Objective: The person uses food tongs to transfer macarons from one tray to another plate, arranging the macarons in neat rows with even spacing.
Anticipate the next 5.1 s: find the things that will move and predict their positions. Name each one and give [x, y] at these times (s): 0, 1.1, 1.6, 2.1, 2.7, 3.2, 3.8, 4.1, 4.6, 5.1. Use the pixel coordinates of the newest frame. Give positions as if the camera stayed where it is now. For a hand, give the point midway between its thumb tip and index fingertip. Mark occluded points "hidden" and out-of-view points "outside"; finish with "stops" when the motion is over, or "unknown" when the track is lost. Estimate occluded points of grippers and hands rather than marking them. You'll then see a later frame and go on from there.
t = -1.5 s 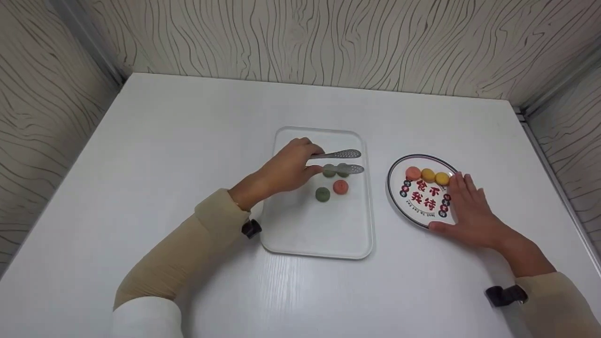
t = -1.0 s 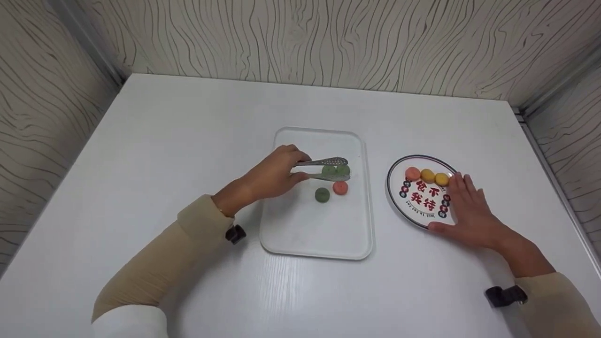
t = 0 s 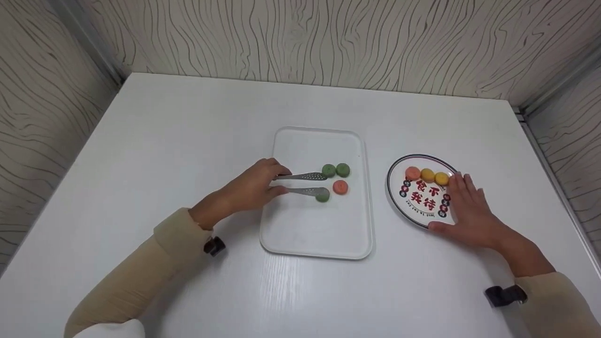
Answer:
metal food tongs: [296, 184] [292, 188] [294, 189] [295, 190] [295, 191] [296, 190] [304, 186] [309, 185] [319, 179] [329, 178]
green macaron: [322, 194] [322, 194] [322, 194] [322, 194] [323, 196] [325, 195] [331, 191] [337, 191] [348, 186] [359, 183]
left hand: [296, 193] [293, 196] [294, 198] [295, 199] [296, 200] [296, 198] [303, 195] [309, 195] [319, 190] [330, 187]

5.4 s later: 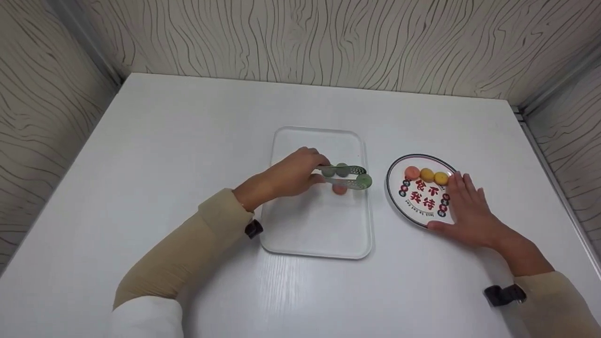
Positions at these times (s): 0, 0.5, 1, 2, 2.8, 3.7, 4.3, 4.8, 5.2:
metal food tongs: [334, 176] [349, 170] [364, 168] [396, 174] [415, 181] [424, 185] [425, 185] [424, 186] [422, 181]
green macaron: [363, 181] [377, 176] [391, 175] [420, 182] [435, 190] [441, 190] stops
left hand: [334, 185] [348, 180] [361, 178] [393, 181] [412, 187] [420, 190] [424, 192] [423, 192] [419, 188]

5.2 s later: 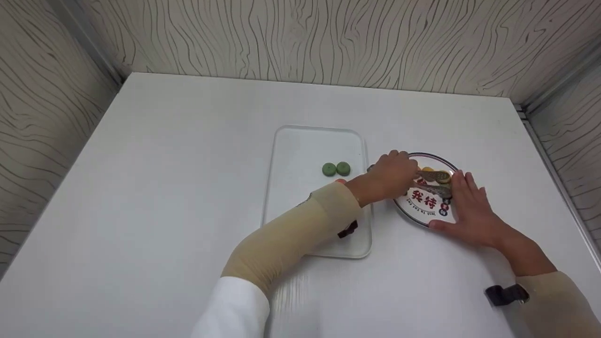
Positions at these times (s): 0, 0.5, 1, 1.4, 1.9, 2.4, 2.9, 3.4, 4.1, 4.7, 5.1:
metal food tongs: [424, 180] [417, 170] [405, 165] [396, 162] [373, 157] [353, 155] [340, 159] [326, 165] [312, 176] [313, 180] [314, 181]
left hand: [420, 187] [415, 176] [403, 173] [394, 170] [372, 167] [352, 165] [339, 169] [325, 175] [313, 185] [313, 190] [314, 190]

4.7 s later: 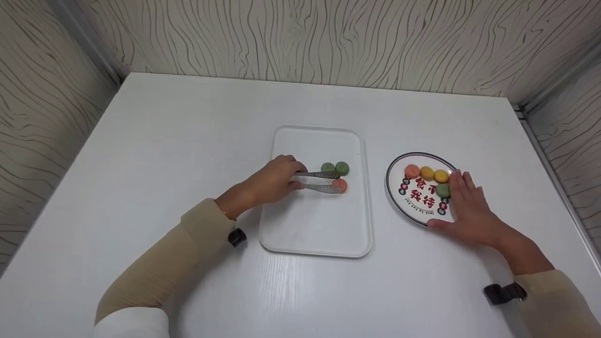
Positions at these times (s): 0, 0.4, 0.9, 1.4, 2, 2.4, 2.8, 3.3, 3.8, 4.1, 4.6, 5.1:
metal food tongs: [312, 180] [313, 181] [313, 181] [313, 181] [315, 180] [318, 178] [323, 176] [332, 175] [343, 173] [352, 171] [368, 170] [381, 171]
pink macaron: [339, 186] [339, 186] [339, 186] [339, 186] [342, 185] [346, 184] [352, 182] [361, 180] [372, 177] [381, 176] [397, 175] [409, 177]
left hand: [313, 189] [313, 190] [313, 189] [314, 190] [315, 189] [319, 187] [324, 186] [332, 184] [341, 182] [351, 180] [366, 179] [378, 179]

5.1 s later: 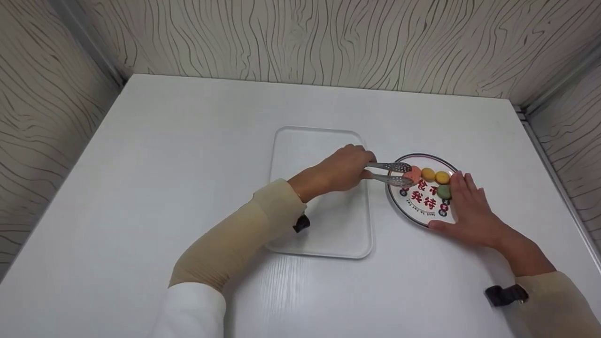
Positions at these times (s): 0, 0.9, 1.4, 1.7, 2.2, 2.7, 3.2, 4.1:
metal food tongs: [382, 172] [401, 177] [408, 181] stops
pink macaron: [410, 178] [425, 183] [429, 187] stops
left hand: [379, 180] [398, 183] [403, 186] stops

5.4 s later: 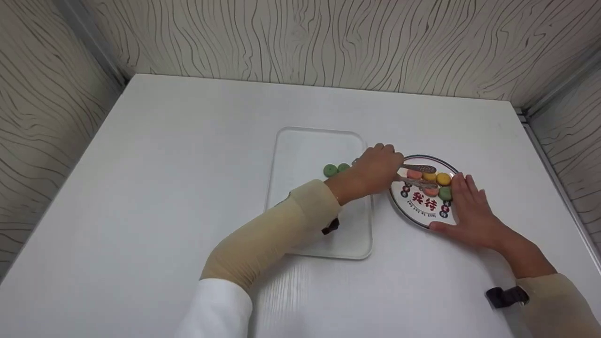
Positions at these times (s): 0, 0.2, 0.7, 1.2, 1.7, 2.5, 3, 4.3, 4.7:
metal food tongs: [409, 174] [403, 169] [384, 161] [357, 156] [324, 154] [286, 160] [287, 162] [303, 166] [305, 167]
left hand: [406, 180] [401, 175] [382, 168] [355, 165] [323, 164] [288, 169] [289, 171] [306, 174] [307, 176]

